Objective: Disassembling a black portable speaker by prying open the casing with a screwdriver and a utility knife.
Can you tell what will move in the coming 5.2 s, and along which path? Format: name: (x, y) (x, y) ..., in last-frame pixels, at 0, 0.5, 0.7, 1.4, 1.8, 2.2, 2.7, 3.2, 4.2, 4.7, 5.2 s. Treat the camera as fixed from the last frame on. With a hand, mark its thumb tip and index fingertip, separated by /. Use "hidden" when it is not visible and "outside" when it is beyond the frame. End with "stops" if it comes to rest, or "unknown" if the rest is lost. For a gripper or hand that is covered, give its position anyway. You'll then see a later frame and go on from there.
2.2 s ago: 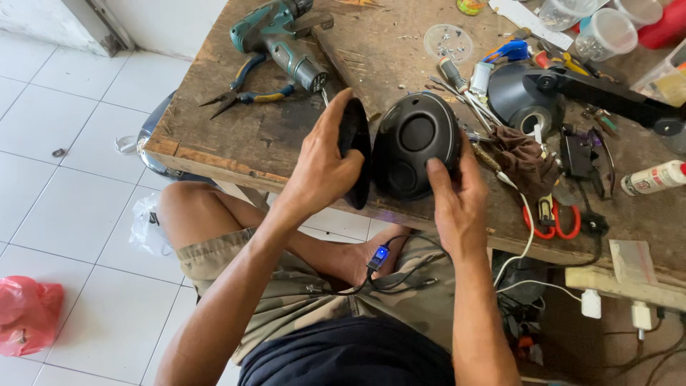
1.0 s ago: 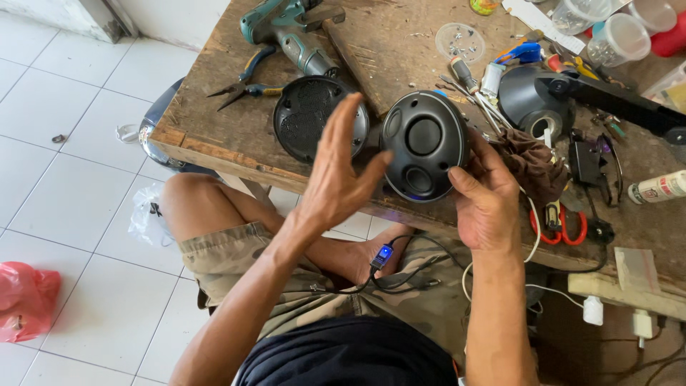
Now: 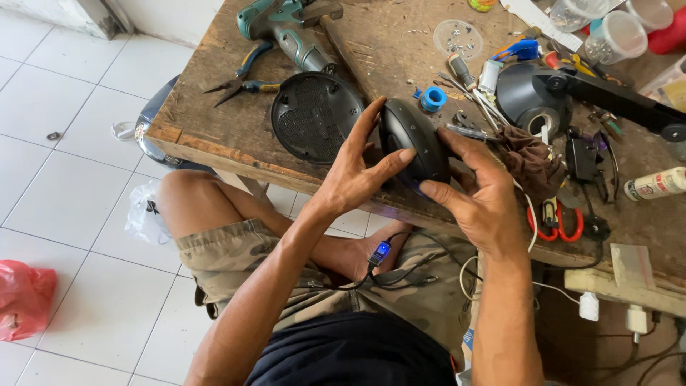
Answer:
black portable speaker body: (416, 144) (414, 147) (413, 147) (430, 144) (430, 142) (431, 144) (429, 144) (426, 145) (425, 146) stops
left hand: (412, 155)/(384, 98) (413, 156)/(386, 101) (408, 155)/(386, 102) (436, 196)/(404, 102) (428, 179)/(406, 135) (430, 183)/(412, 131) (446, 170)/(403, 99) (434, 171)/(406, 96) (431, 162)/(409, 98) (418, 164)/(408, 99) (414, 165)/(409, 101)
right hand: (418, 183)/(442, 129) (414, 190)/(440, 136) (413, 190)/(438, 137) (440, 181)/(465, 130) (439, 176)/(464, 128) (436, 180)/(462, 132) (433, 183)/(462, 134) (427, 187)/(456, 133) (424, 189)/(452, 134) (414, 191)/(445, 136) (413, 194)/(445, 140)

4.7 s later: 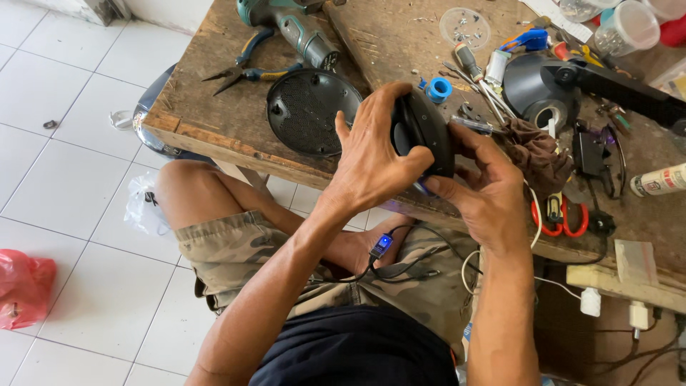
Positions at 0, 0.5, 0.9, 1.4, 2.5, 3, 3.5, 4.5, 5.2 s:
black portable speaker body: (424, 137) (423, 137) (423, 138) (434, 143) (435, 137) (450, 143) (454, 145) (470, 151) (471, 154)
left hand: (422, 155)/(413, 87) (418, 156)/(414, 90) (415, 143)/(415, 83) (436, 165)/(429, 85) (430, 171)/(405, 75) (452, 185)/(427, 87) (458, 194)/(440, 98) (463, 213)/(467, 110) (454, 220)/(467, 115)
right hand: (417, 182)/(450, 127) (416, 186)/(450, 130) (415, 186)/(449, 128) (429, 180)/(459, 131) (448, 192)/(477, 128) (468, 167)/(484, 125) (461, 180)/(485, 135) (477, 183)/(498, 149) (485, 185)/(499, 155)

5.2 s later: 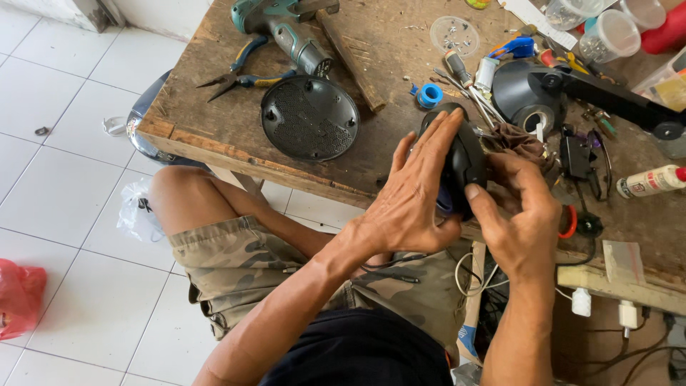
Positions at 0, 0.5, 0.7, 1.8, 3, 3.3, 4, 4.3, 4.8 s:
black portable speaker body: (462, 158) (454, 161) (454, 161) (454, 162) (467, 185) (463, 184) (447, 167) stops
left hand: (446, 223)/(457, 120) (451, 161)/(442, 105) (454, 166)/(443, 105) (454, 186)/(452, 115) (460, 192)/(429, 123) (450, 160)/(444, 138) (452, 167)/(423, 107) (444, 170)/(424, 112) (435, 171)/(420, 104)
right hand: (476, 188)/(489, 158) (475, 192)/(489, 162) (475, 193)/(490, 163) (459, 201)/(485, 166) (494, 195)/(512, 157) (486, 198)/(511, 156) (471, 195)/(484, 153) (462, 201)/(476, 159) (466, 193)/(479, 154)

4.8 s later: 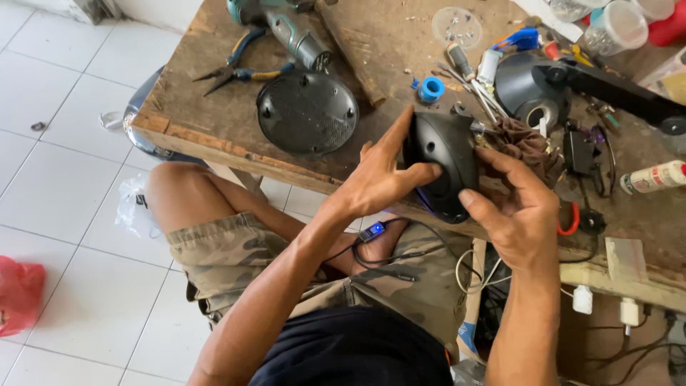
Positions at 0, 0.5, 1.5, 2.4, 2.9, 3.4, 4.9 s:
black portable speaker body: (443, 165) (439, 167) (441, 170) (449, 160) (441, 142) (435, 146) (396, 84)
brown cloth rag: (525, 148) (525, 148) (525, 148) (525, 148) (525, 148) (565, 160) (443, 60)
left hand: (434, 169)/(420, 100) (448, 168)/(412, 104) (443, 171)/(419, 105) (441, 167)/(405, 119) (432, 158)/(397, 104) (433, 172)/(425, 106) (402, 76)/(366, 50)
right hand: (466, 192)/(480, 152) (451, 200)/(479, 150) (448, 208)/(472, 166) (492, 175)/(505, 143) (492, 123)/(480, 112) (500, 129)/(484, 124) (502, 176)/(515, 172)

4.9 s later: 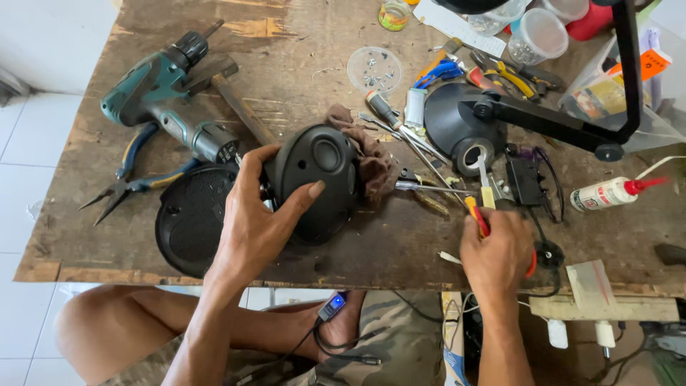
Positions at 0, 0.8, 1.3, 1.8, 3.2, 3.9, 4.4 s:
black portable speaker body: (315, 182) (355, 173) stops
red and yellow screwdriver: (477, 217) (401, 206) (399, 209) (400, 209) (404, 215) (403, 207) (403, 207)
left hand: (316, 181)/(278, 146) (365, 199)/(339, 151) (362, 199)/(340, 151) stops
right hand: (467, 223)/(479, 217) (397, 210)/(407, 201) (398, 210)/(411, 193) (398, 211)/(403, 205) (395, 223)/(418, 205) (398, 215)/(416, 196) (394, 212)/(418, 197)

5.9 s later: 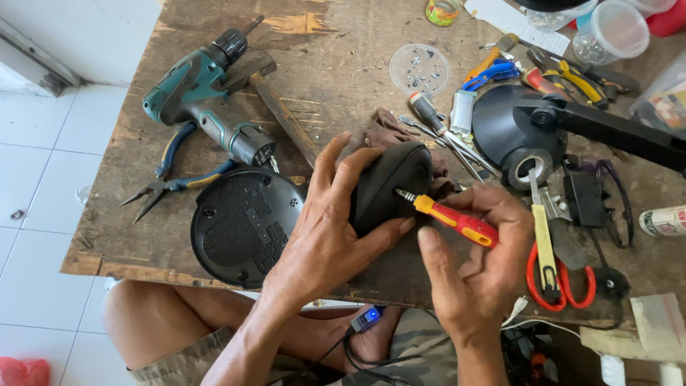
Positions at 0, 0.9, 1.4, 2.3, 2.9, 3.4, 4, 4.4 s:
black portable speaker body: (391, 187) (405, 170) (376, 180) (346, 196) (367, 206) (360, 213) (384, 221) (382, 219)
red and yellow screwdriver: (450, 217) (467, 225) (490, 250) (478, 236) (427, 241) (447, 226) (410, 268) (413, 264)
left hand: (408, 227)/(381, 154) (412, 217)/(415, 154) (390, 219)/(356, 148) (356, 221)/(317, 174) (390, 235)/(377, 167) (352, 191)/(362, 150) (387, 218)/(398, 169) (383, 213)/(395, 166)
right hand: (430, 233)/(475, 200) (473, 234)/(479, 218) (486, 251)/(494, 245) (467, 246)/(481, 218) (419, 235)/(419, 219) (454, 243)/(461, 205) (405, 238)/(405, 200) (403, 233)/(402, 198)

